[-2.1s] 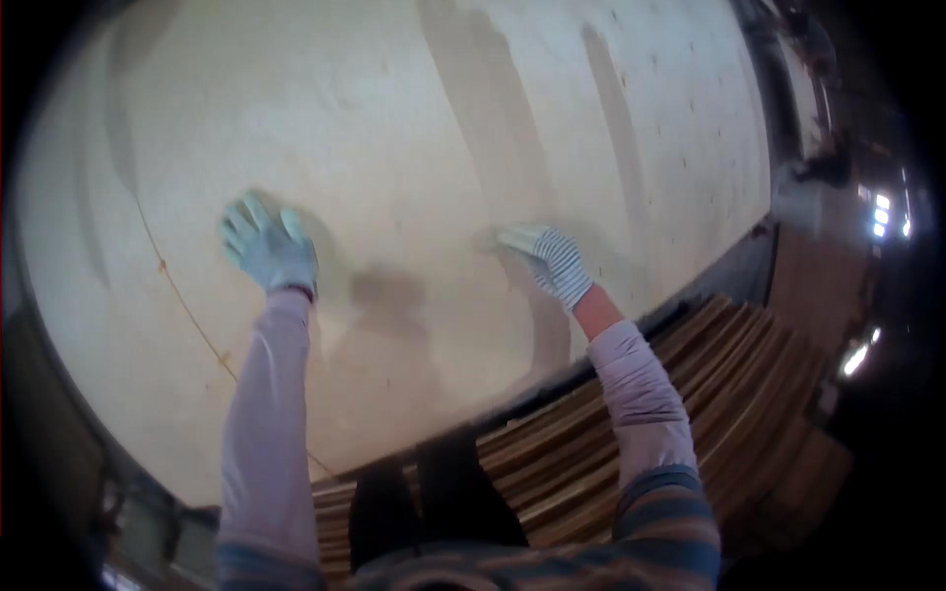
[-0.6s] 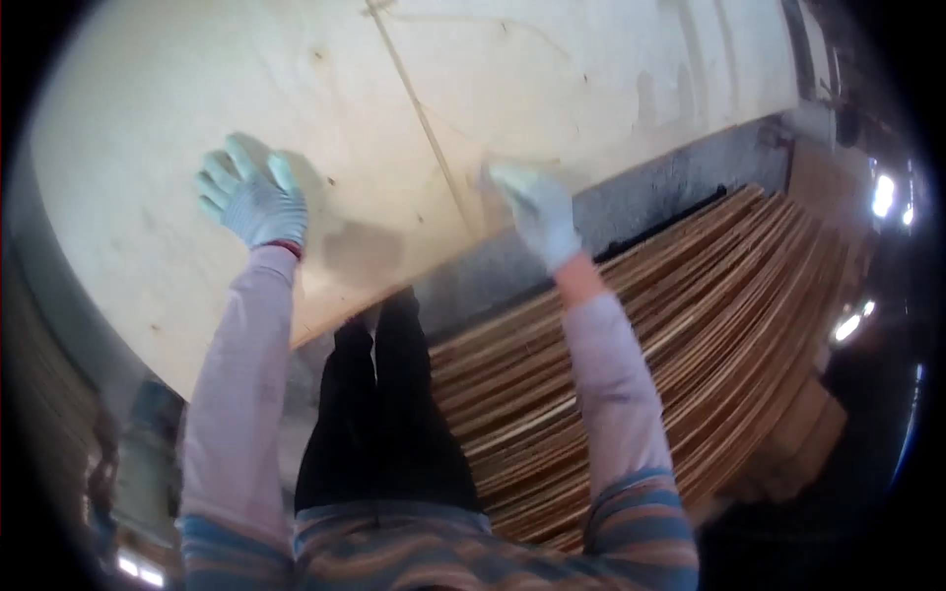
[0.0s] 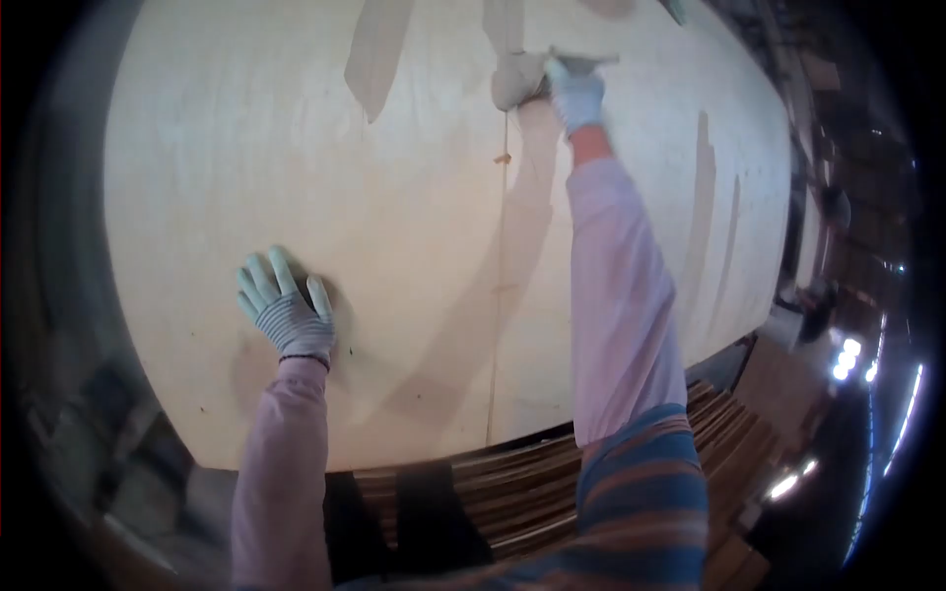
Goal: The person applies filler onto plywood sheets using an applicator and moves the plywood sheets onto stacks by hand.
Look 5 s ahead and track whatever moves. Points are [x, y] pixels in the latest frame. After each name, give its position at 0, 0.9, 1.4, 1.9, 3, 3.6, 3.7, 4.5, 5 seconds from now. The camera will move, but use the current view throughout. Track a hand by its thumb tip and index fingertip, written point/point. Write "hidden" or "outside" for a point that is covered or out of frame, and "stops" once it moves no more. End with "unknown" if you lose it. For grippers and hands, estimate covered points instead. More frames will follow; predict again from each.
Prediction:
metal putty scraper with filler: [544, 74] [498, 447] [460, 469] [431, 455] [298, 430] [207, 471] [207, 481] outside outside
left hand: [313, 280]/[275, 248] [350, 364]/[328, 338] [341, 366]/[321, 339] [271, 377]/[245, 350] [169, 392]/[173, 379] [169, 393]/[180, 383] [166, 394]/[174, 384] outside outside
right hand: [539, 64]/[542, 57] [503, 449]/[505, 438] [463, 471]/[465, 462] [432, 464]/[438, 456] [293, 432]/[296, 418] [215, 476]/[213, 471] [204, 482]/[206, 472] outside outside

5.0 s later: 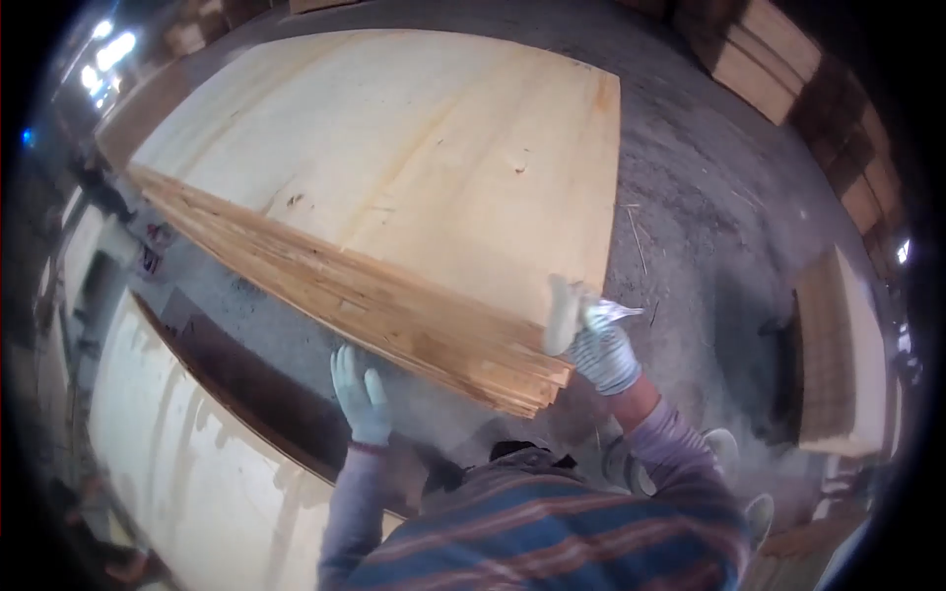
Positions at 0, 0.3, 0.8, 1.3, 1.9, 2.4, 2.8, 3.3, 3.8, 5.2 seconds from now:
metal putty scraper with filler: [585, 310] [513, 177] [474, 89] [323, 235] [388, 162] [479, 219] [278, 198] [219, 194] [289, 75] [162, 173]
left hand: [369, 372]/[341, 350] [313, 220]/[304, 205] [315, 197]/[307, 180] [252, 190]/[245, 169] [238, 176]/[239, 168] [241, 179]/[245, 174] [219, 171]/[223, 159] [163, 171]/[164, 162] [178, 157]/[182, 147] [150, 164]/[153, 156]
right hand: [588, 303]/[569, 287] [514, 165]/[509, 160] [468, 91]/[474, 96] [327, 238]/[329, 226] [376, 171]/[384, 171] [470, 218]/[478, 218] [274, 197]/[285, 191] [221, 187]/[226, 188] [289, 69]/[292, 72] [163, 172]/[167, 170]

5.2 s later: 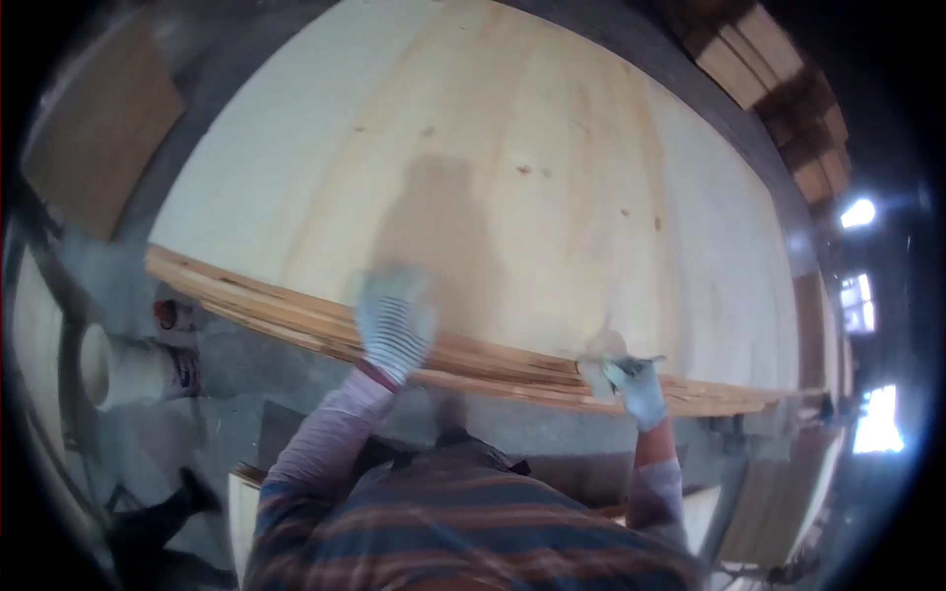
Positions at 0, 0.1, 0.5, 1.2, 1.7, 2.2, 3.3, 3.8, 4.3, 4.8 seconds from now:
metal putty scraper with filler: [615, 368] [571, 354] [603, 189] [631, 212] [406, 107] [348, 104] [186, 228] [183, 114] [393, 116] [417, 27]
left hand: [424, 312]/[421, 280] [389, 324]/[397, 296] [205, 229]/[202, 205] [221, 228]/[216, 201] [194, 220]/[194, 193] [191, 216]/[192, 186] [166, 212]/[177, 188] [198, 94]/[212, 82] [281, 14]/[291, 6] outside
right hand: [604, 361]/[598, 352] [569, 349]/[561, 338] [622, 182]/[617, 178] [628, 202]/[629, 209] [395, 101]/[394, 102] [347, 111]/[350, 107] [182, 235]/[189, 223] [186, 105]/[191, 108] [404, 102]/[402, 117] [420, 22]/[421, 31]

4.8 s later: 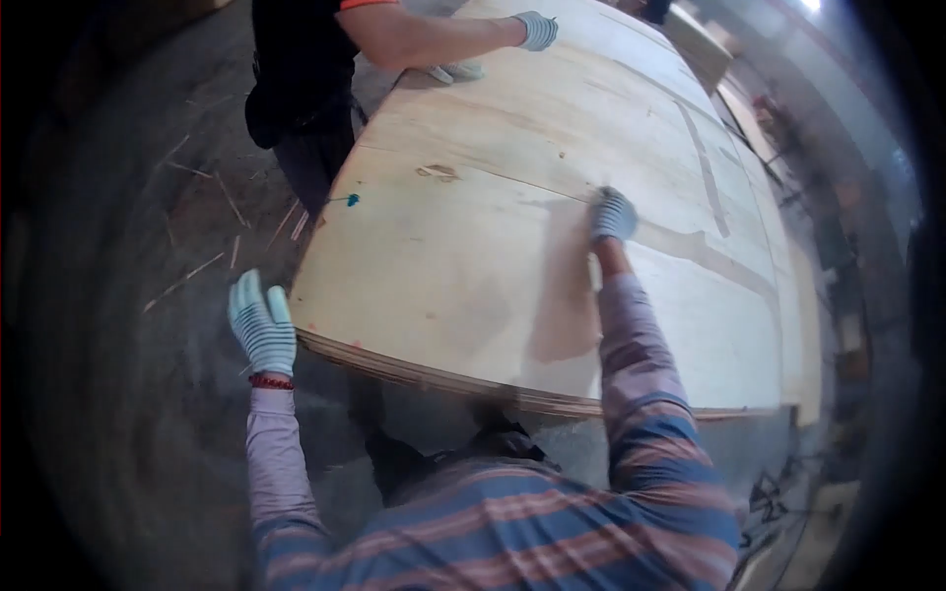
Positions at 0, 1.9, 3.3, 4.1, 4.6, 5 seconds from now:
metal putty scraper with filler: [603, 201] [485, 193] [405, 567] [751, 534] hidden hidden
large pale plywood sheet: [576, 170] [576, 170] [576, 170] [576, 170] [576, 170] [783, 235]
left hand: [280, 296]/[256, 277] [272, 193]/[278, 192] [616, 454]/[646, 438] [755, 411]/[767, 389] [767, 409]/[776, 379] [785, 382]/[787, 358]
right hand: [599, 194]/[597, 197] [478, 195]/[487, 197] [406, 578]/[421, 570] [742, 545]/[741, 539] [735, 497]/[728, 501] [792, 355]/[777, 355]

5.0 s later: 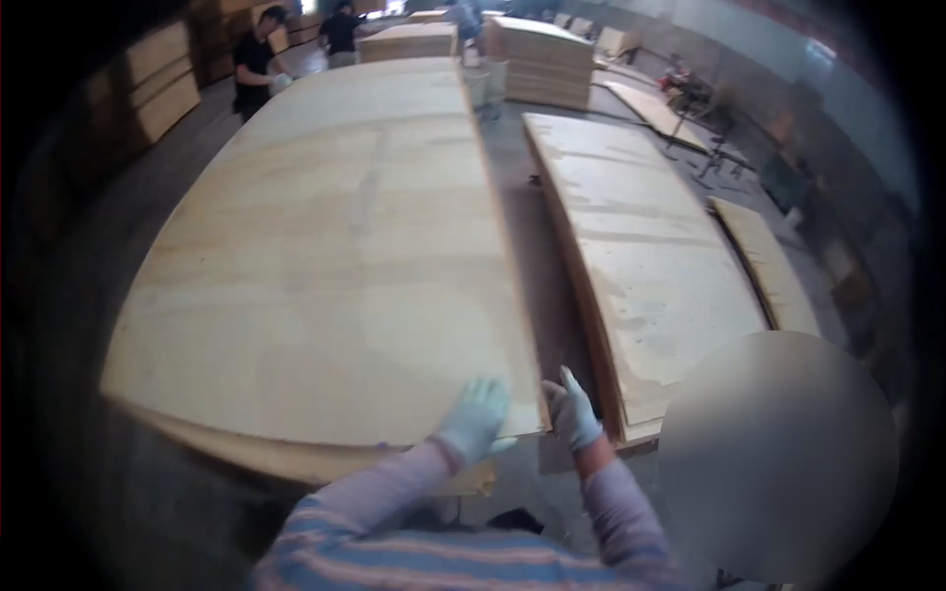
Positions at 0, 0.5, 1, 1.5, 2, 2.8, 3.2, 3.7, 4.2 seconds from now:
large pale plywood sheet: [340, 214] [411, 194] [446, 180] [453, 183] [452, 170] [543, 155] [694, 263] [699, 302] [599, 333]
left hand: [507, 442]/[497, 398] [351, 423]/[315, 430] [343, 431]/[309, 434] [343, 406]/[311, 412] [327, 413]/[299, 416] [548, 313]/[512, 286] [763, 304]/[754, 268] [585, 367]/[571, 356] [602, 407]/[600, 406]
right hand: [566, 381]/[534, 388] [512, 401]/[501, 404] [594, 360]/[597, 366] [668, 287]/[666, 304] [671, 300]/[666, 318] [580, 397]/[567, 411] [623, 410]/[597, 414] [620, 423]/[603, 421] outside

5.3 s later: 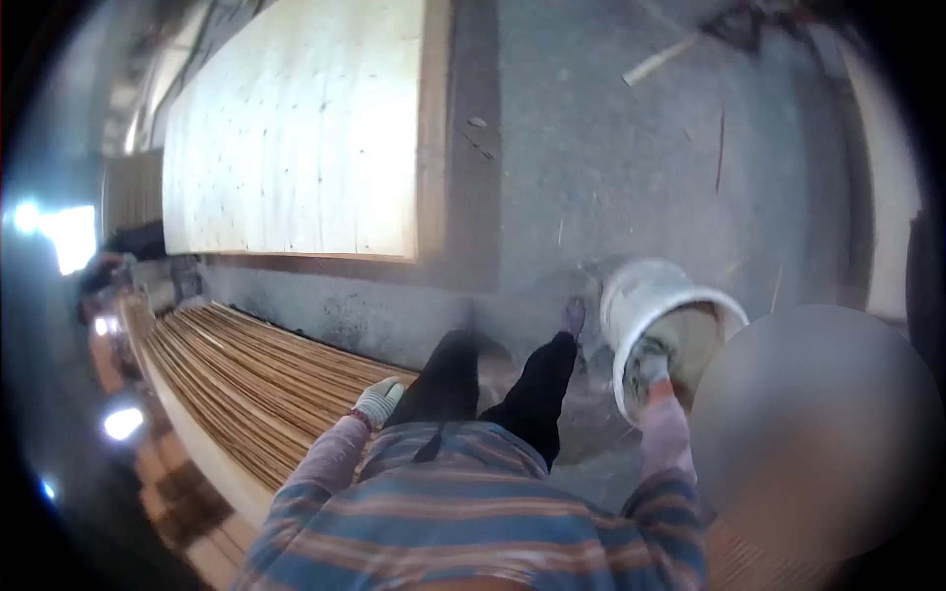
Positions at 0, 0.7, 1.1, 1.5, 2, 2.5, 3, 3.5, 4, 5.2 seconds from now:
metal putty scraper with filler: [650, 352] [393, 43] [402, 23] [375, 207] [362, 182] [319, 248] [300, 247] [291, 212] [276, 204] [246, 250]
left hand: [400, 388]/[399, 383] [330, 151]/[317, 149] [330, 146]/[315, 142] [330, 146]/[313, 144] [303, 181]/[291, 172] [289, 187]/[282, 172] [274, 191]/[266, 179] [255, 200]/[248, 188] [243, 196]/[236, 184] [229, 203]/[222, 193]
right hand: [636, 349]/[636, 342] [402, 52]/[389, 32] [402, 24]/[402, 21] [379, 212]/[375, 205] [368, 183]/[361, 175] [316, 250]/[324, 244] [302, 252]/[297, 240] [290, 208]/[294, 203] [276, 200]/[279, 193] [244, 251]/[248, 246]

